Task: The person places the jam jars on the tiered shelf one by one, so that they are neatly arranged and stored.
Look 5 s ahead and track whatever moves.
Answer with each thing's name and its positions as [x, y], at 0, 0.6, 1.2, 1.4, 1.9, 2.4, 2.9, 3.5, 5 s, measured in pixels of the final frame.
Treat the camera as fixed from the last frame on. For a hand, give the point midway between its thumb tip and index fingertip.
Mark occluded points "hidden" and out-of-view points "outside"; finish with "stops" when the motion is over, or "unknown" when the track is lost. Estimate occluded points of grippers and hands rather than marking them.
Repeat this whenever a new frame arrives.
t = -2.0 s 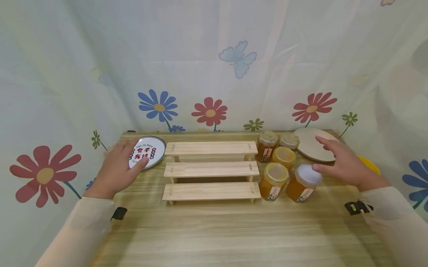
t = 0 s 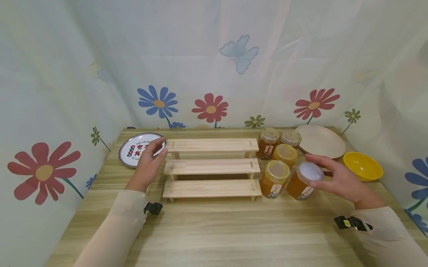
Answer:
jam jar with white lid: [304, 182] [304, 182] [304, 182] [304, 182] [304, 181] [305, 181] [307, 178] [310, 172] [297, 149]
right hand: [301, 168] [299, 170] [300, 171] [300, 171] [299, 170] [298, 169] [301, 166] [305, 160] [292, 136]

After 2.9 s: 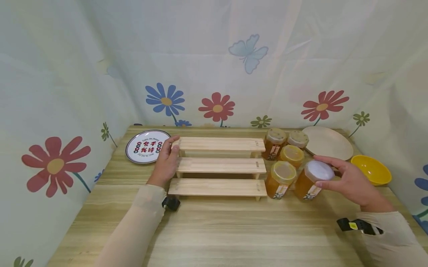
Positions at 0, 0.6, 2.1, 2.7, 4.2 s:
jam jar with white lid: [313, 180] [317, 174] [305, 150] [285, 143] [269, 137]
right hand: [308, 168] [312, 162] [300, 137] [279, 129] [265, 123]

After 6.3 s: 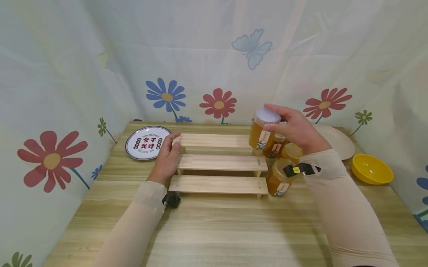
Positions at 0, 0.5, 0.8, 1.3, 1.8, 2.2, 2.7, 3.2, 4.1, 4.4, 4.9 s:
jam jar with white lid: [263, 129] [260, 128] [257, 128] [253, 128] [249, 128] [248, 128] [244, 128] [241, 127] [234, 127] [232, 127] [229, 126]
right hand: [259, 115] [255, 115] [252, 114] [247, 115] [244, 115] [242, 115] [239, 115] [236, 114] [228, 114] [226, 114] [222, 114]

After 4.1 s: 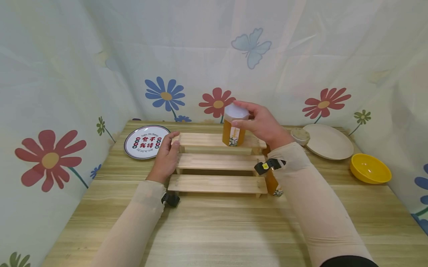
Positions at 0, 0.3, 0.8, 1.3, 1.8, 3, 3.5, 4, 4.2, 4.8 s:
jam jar with white lid: [235, 125] [233, 125] [229, 125] [225, 125] [221, 124] [213, 124] [209, 124] [205, 124] [203, 124] [197, 124]
right hand: [229, 113] [227, 112] [223, 112] [218, 112] [215, 112] [205, 111] [201, 110] [198, 110] [196, 110] [189, 110]

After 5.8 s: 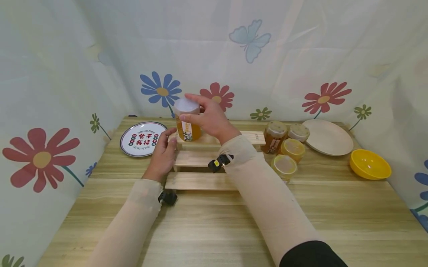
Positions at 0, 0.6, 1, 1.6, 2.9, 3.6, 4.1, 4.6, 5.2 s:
right hand: [180, 105] [179, 106] [179, 106] [184, 104] [273, 153] [276, 165] stops

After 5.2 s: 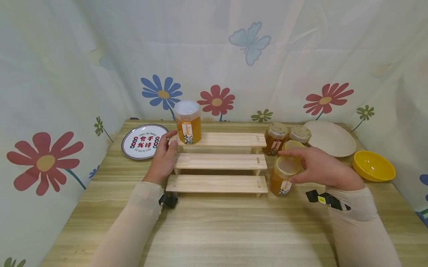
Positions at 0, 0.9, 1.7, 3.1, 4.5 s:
jam jar with yellow lid: [284, 177] [287, 147] [272, 141] [266, 133] [260, 129]
right hand: [277, 167] [287, 135] [274, 131] [267, 118] [263, 114]

